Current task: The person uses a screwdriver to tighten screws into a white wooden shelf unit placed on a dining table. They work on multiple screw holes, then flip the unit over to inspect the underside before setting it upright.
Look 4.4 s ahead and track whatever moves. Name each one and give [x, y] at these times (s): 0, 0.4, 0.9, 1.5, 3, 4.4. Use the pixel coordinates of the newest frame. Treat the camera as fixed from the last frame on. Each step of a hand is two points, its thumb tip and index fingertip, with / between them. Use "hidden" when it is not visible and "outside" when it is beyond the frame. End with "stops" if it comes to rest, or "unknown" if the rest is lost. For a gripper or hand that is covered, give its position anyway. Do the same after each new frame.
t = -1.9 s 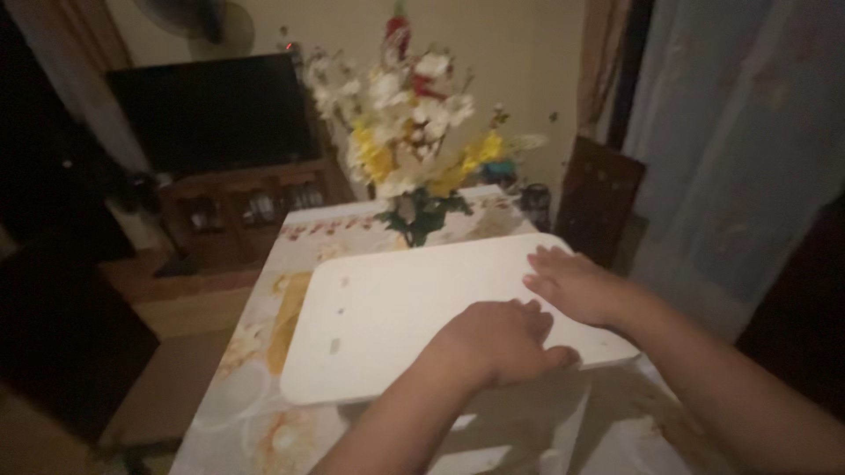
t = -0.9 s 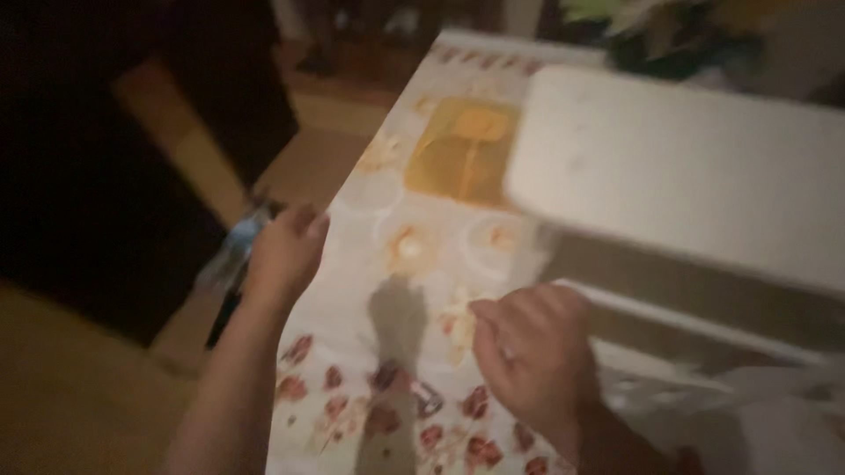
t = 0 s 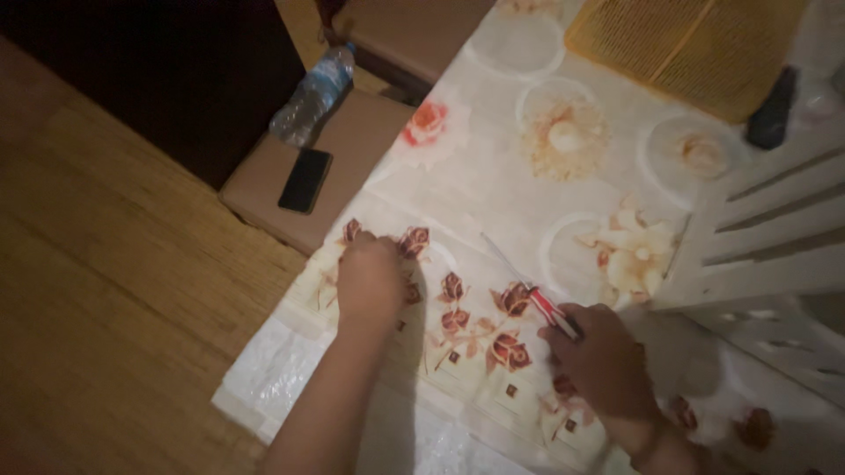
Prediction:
red, white and black screwdriver: [541, 302] [731, 310] hidden hidden hidden hidden
left hand: [386, 258]/[390, 256] [480, 142]/[476, 145] outside outside outside outside
right hand: [549, 337]/[553, 337] [715, 304]/[729, 294] unknown

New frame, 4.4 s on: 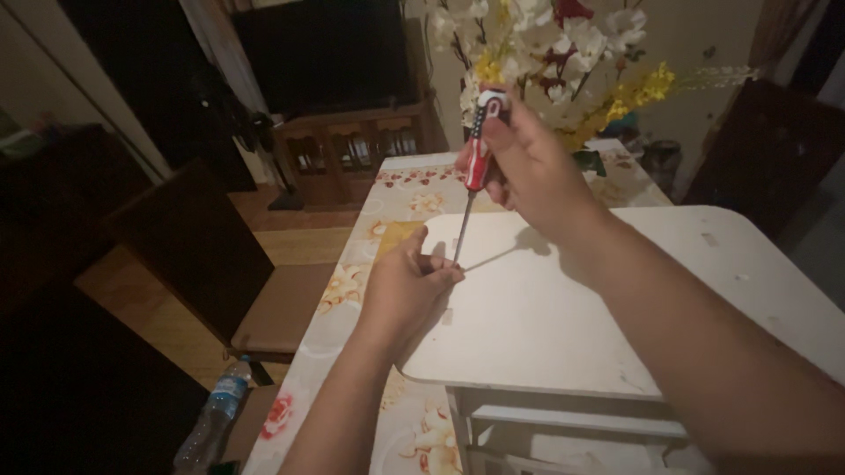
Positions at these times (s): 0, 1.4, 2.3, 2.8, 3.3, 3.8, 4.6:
red, white and black screwdriver: [477, 172] [461, 174] [453, 185] [461, 189] [461, 188] [454, 181] [461, 195]
left hand: [453, 273]/[425, 222] [458, 275]/[458, 271] [457, 282]/[457, 273] [469, 278]/[456, 277] [464, 273]/[458, 279] [464, 263]/[459, 269] [453, 268]/[461, 272]
right hand: [494, 121]/[477, 102] [453, 143]/[445, 108] [444, 157]/[434, 123] [429, 146]/[476, 138] [469, 150]/[452, 125] [433, 149]/[444, 88] [435, 166]/[461, 110]

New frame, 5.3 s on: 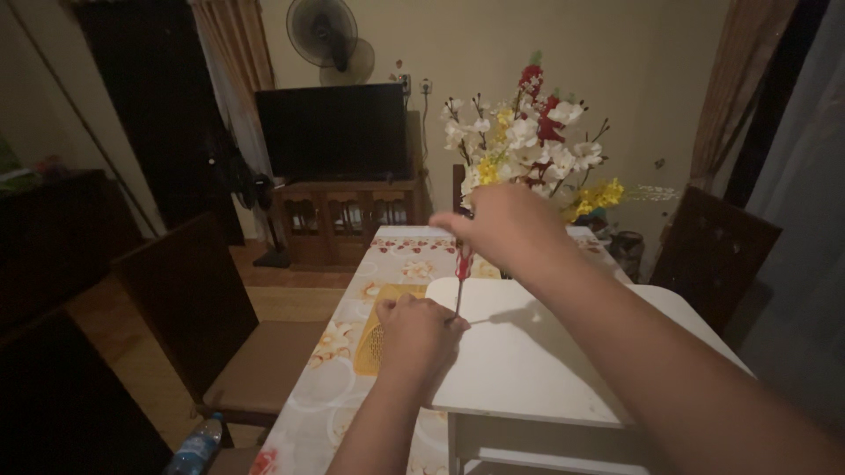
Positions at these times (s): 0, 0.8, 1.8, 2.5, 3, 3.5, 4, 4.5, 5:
right hand: [438, 228]/[487, 230] [457, 234]/[484, 211] [472, 239]/[449, 221] [467, 256]/[456, 230] [436, 221]/[493, 238] [447, 238]/[466, 236] [448, 239]/[455, 207] [446, 224]/[479, 218] [471, 235]/[449, 223]

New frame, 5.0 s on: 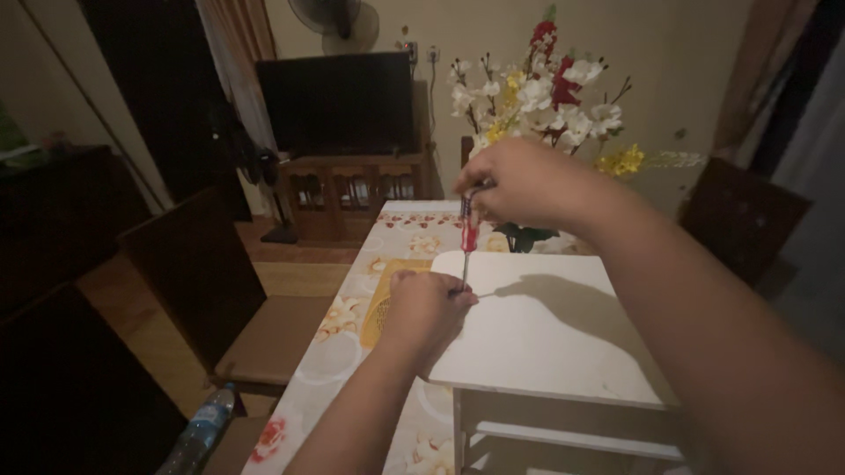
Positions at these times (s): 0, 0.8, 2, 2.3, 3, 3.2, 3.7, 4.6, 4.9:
right hand: [480, 205]/[457, 193] [472, 208]/[476, 196] [458, 199]/[463, 184] [476, 222]/[459, 201] [490, 212]/[469, 197] [475, 207]/[470, 189] [464, 226]/[448, 177] [497, 222]/[480, 198] [471, 179]/[517, 212]

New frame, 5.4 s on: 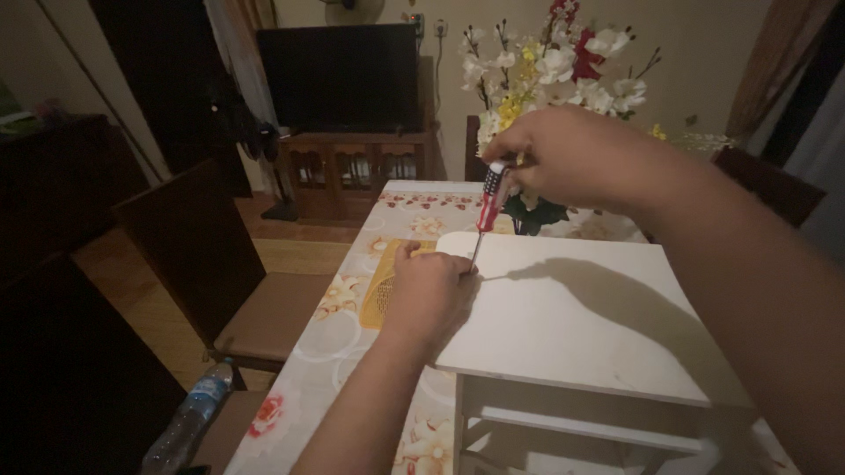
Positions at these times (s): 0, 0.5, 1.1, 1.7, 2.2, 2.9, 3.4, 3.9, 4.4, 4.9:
right hand: [507, 185]/[485, 157] [501, 175]/[550, 197] [490, 153]/[541, 180] [487, 170]/[526, 184] [493, 200]/[477, 149] [489, 199]/[483, 135] [484, 141]/[534, 164] [504, 172]/[491, 152] [493, 175]/[525, 147] [481, 145]/[532, 166]

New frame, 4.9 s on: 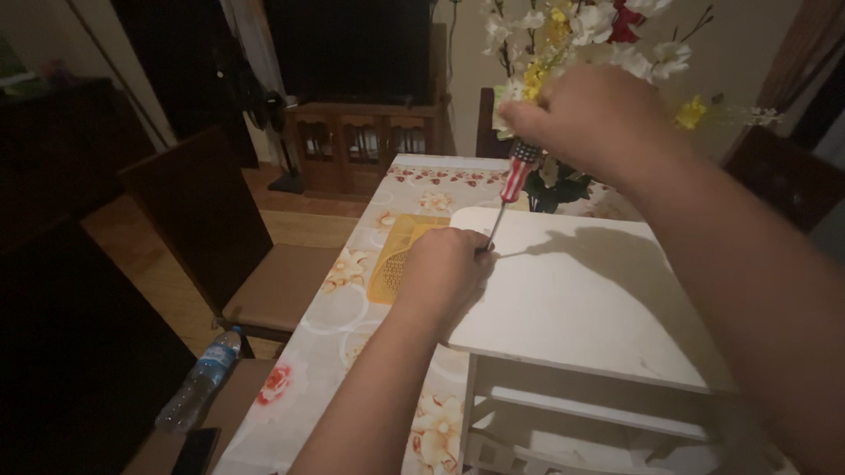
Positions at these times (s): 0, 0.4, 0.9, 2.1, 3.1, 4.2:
right hand: [507, 112]/[560, 136] [545, 156]/[522, 126] [511, 126]/[576, 157] [531, 142]/[535, 127] [510, 117]/[565, 144] [522, 163]/[510, 116]

